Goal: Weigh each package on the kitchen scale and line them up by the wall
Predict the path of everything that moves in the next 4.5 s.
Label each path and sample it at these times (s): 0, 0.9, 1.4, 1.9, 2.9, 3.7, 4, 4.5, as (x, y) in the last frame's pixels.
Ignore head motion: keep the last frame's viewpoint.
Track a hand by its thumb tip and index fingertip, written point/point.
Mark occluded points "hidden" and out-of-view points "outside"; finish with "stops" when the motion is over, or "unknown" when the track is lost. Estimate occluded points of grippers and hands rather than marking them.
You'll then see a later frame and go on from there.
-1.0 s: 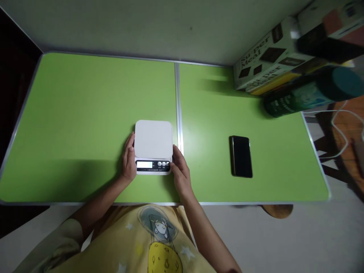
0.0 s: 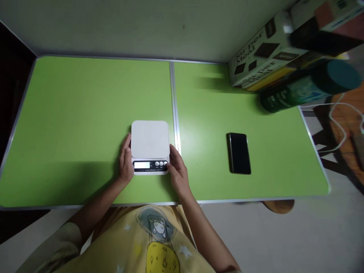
blue toothpaste box: outside outside (290, 44) (201, 115) (151, 140) (153, 142) (102, 86) (68, 60)
left hand: (128, 148)/(131, 134) outside unknown
right hand: (166, 162)/(169, 145) outside unknown

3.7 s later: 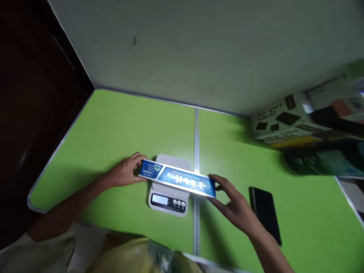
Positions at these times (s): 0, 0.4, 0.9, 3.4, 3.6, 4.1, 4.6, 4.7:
blue toothpaste box: (177, 179) (142, 120) (116, 92) stops
pink toothpaste box: hidden hidden hidden (210, 165) (179, 169) stops
left hand: (143, 178)/(148, 162) (118, 123)/(120, 109) (99, 93)/(99, 84) (169, 181)/(165, 158) (148, 181)/(148, 161) (117, 170)/(119, 153) (139, 183)/(144, 165) (144, 182)/(149, 165)
right hand: (210, 191)/(207, 172) (162, 129)/(165, 117) (132, 97)/(133, 89) (264, 209)/(263, 181) (210, 204)/(211, 181) (253, 209)/(246, 188) (225, 197)/(214, 180) (214, 197)/(206, 180)

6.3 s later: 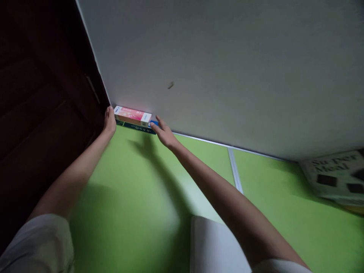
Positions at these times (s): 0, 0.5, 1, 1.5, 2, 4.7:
light green toothpaste box: outside outside outside outside (214, 247) (134, 111)
left hand: (112, 104)/(115, 107) outside/(354, 241) outside unknown
right hand: (147, 123)/(155, 118) outside outside unknown

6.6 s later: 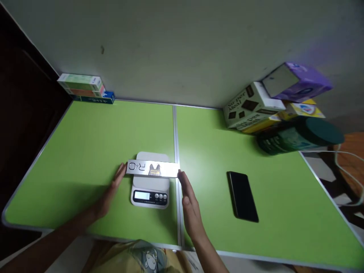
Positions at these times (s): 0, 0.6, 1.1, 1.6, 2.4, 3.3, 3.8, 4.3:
black and silver R&O box: (152, 168) (151, 169) (152, 167) (74, 81) (73, 75) hidden hidden (74, 73)
purple tissue pack: (297, 82) (297, 82) (297, 82) hidden hidden (347, 72) (348, 76) (163, 159)
left hand: (111, 179)/(125, 164) (80, 173)/(97, 155) (114, 182)/(125, 167) unknown
right hand: (184, 194)/(182, 172) (234, 199)/(223, 176) (182, 186)/(178, 172) (84, 81)/(98, 81) (74, 69)/(91, 69) unknown

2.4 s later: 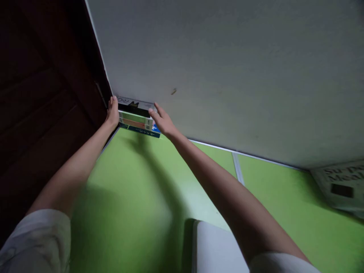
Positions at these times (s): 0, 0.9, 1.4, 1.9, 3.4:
purple tissue pack: hidden outside outside outside (193, 196)
left hand: (114, 92)/(119, 92) outside unknown

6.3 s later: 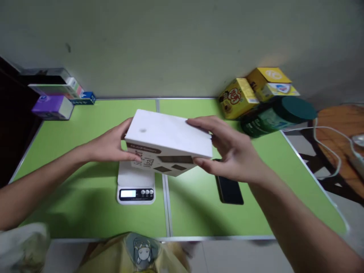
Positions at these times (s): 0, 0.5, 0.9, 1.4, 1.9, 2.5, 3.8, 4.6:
white Super Meal box: (168, 143) (132, 158) (132, 160) (139, 156) (124, 107) (106, 89) (115, 87) (115, 87)
yellow snack box: (238, 99) (238, 99) (238, 99) (238, 99) (238, 99) (238, 99) (238, 99) (228, 94)
left hand: (140, 149)/(146, 121) (113, 180)/(112, 136) (89, 172)/(78, 128) (110, 178)/(111, 143) (102, 133)/(102, 114) (112, 118)/(109, 108) (256, 119)/(261, 111) (235, 92)/(226, 93)
right hand: (195, 154)/(185, 121) (149, 176)/(139, 142) (174, 170)/(171, 126) (159, 180)/(155, 147) (129, 132)/(132, 121) (113, 101)/(117, 96) (273, 116)/(262, 112) (223, 111)/(229, 100)

